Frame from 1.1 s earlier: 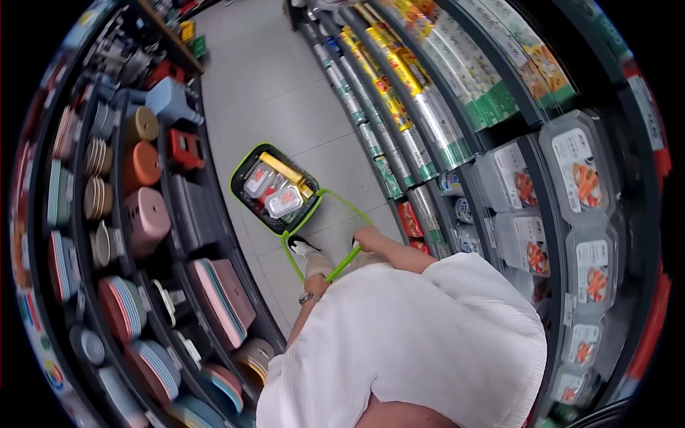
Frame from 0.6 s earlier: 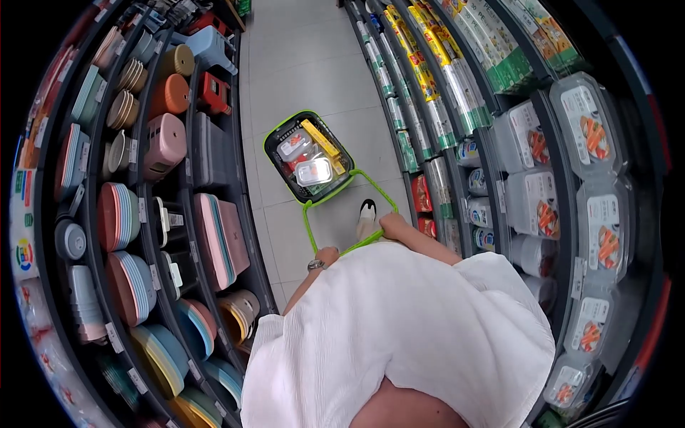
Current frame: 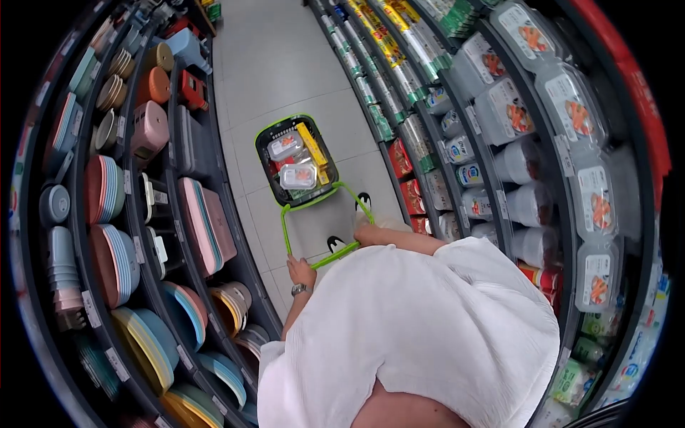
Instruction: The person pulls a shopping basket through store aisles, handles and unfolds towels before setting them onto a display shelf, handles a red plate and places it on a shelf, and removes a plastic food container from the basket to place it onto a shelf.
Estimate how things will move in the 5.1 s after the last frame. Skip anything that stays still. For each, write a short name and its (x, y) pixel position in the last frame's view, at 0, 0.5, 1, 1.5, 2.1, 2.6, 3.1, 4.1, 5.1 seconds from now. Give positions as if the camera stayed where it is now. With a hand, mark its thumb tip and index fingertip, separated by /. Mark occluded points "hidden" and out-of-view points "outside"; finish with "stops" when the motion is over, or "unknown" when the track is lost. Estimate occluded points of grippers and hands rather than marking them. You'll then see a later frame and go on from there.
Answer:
black shopping basket with green rim and handle: (296, 162) (315, 174) (360, 191) (370, 195) (348, 163) (345, 133) (353, 134) (354, 120) (345, 141)
left hand: (308, 266)/(304, 261) (339, 271)/(336, 267) (376, 296)/(371, 292) (356, 302)/(356, 298) (312, 262)/(313, 259) (335, 217)/(336, 212) (356, 210)/(354, 206) (322, 109)/(318, 106) (319, 115)/(308, 112)
right hand: (360, 245)/(363, 241) (391, 243)/(391, 240) (426, 274)/(426, 270) (413, 291)/(413, 286) (378, 270)/(377, 266) (401, 209)/(402, 205) (420, 195)/(420, 191) (403, 159)/(405, 163) (358, 147)/(359, 150)

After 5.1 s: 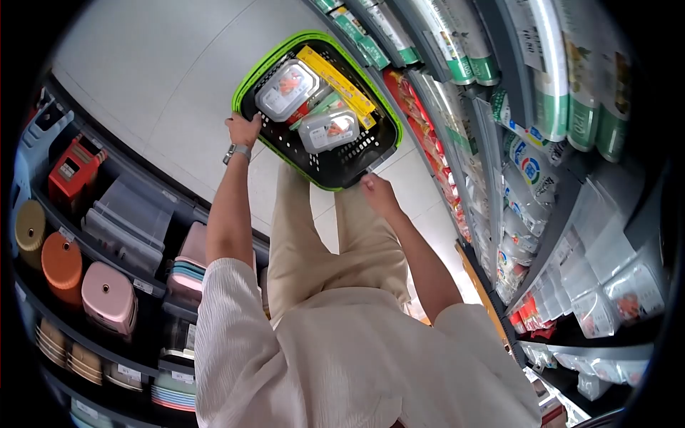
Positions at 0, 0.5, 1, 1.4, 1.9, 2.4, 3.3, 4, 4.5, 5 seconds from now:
clear plastic food container with salmon label: (329, 129) (329, 127) (328, 130) (336, 154) (376, 245) hidden (581, 426) hidden hidden hidden
left hand: (259, 116)/(236, 115) (307, 134)/(296, 123) (317, 137)/(297, 131) (316, 163)/(294, 149) (308, 313)/(266, 265) unknown
right hand: (362, 182)/(364, 182) (351, 137)/(361, 128) (344, 132)/(355, 118) (363, 160)/(375, 150) (441, 297)/(478, 270) outside outside/(573, 416) unknown

